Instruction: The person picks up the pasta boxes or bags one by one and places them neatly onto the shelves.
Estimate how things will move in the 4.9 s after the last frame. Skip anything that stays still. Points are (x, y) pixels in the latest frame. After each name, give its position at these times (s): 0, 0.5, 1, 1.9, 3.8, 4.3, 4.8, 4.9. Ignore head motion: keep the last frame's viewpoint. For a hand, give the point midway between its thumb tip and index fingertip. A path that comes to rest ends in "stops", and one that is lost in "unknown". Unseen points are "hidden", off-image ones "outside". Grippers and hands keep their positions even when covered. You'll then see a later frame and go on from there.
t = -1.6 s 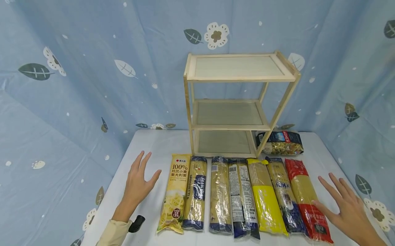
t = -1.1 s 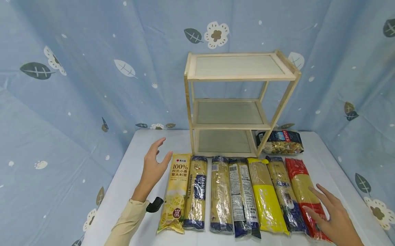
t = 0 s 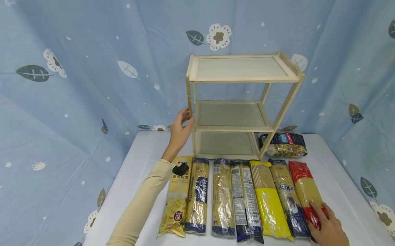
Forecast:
red spaghetti bag: (310, 198) (309, 197) (310, 196) (313, 194) hidden hidden (323, 58) (315, 53)
right hand: (311, 218) (309, 219) (310, 218) (333, 216) unknown

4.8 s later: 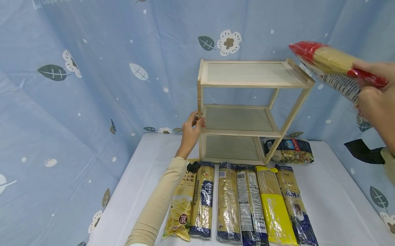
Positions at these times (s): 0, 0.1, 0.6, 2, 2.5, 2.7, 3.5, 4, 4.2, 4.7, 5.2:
red spaghetti bag: (336, 65) (329, 61) (291, 60) (282, 69) (283, 69) (283, 69) (286, 72) stops
right hand: (362, 64) (358, 61) (315, 54) (284, 78) (284, 78) (287, 83) (314, 121) (311, 147) (310, 156) (305, 174) (300, 186)

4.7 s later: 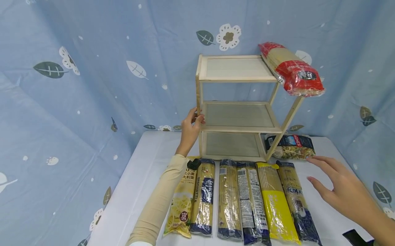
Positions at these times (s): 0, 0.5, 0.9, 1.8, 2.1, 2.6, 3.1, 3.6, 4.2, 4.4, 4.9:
blue and clear spaghetti bag with portrait: (296, 200) (296, 200) (296, 200) (296, 200) (297, 200) (297, 199) (299, 198) (304, 198) (317, 187) (327, 179) (348, 158)
right hand: (312, 171) (306, 184) (301, 194) (292, 213) (292, 213) (293, 215) (297, 214) (308, 215) (323, 207) (333, 200) (357, 180)

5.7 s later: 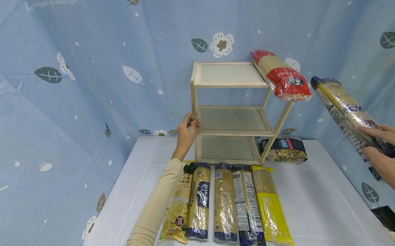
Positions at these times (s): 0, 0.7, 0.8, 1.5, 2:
blue and clear spaghetti bag with portrait: (350, 118) (343, 83) (342, 78) (297, 58) hidden

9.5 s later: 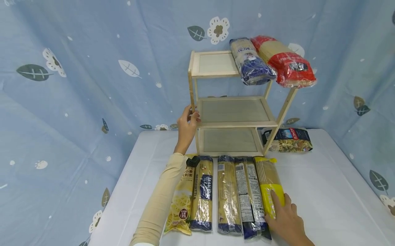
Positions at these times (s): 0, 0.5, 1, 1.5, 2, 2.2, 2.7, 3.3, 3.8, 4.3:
bright yellow spaghetti bag: (273, 193) (273, 194) (274, 193) (275, 193) (281, 190) (282, 188) (280, 181) (270, 163) (257, 145) (242, 118)
right hand: (270, 206) (270, 208) (273, 206) (274, 204) (285, 203) (288, 201) (290, 196) (284, 181) (276, 167) (267, 142)

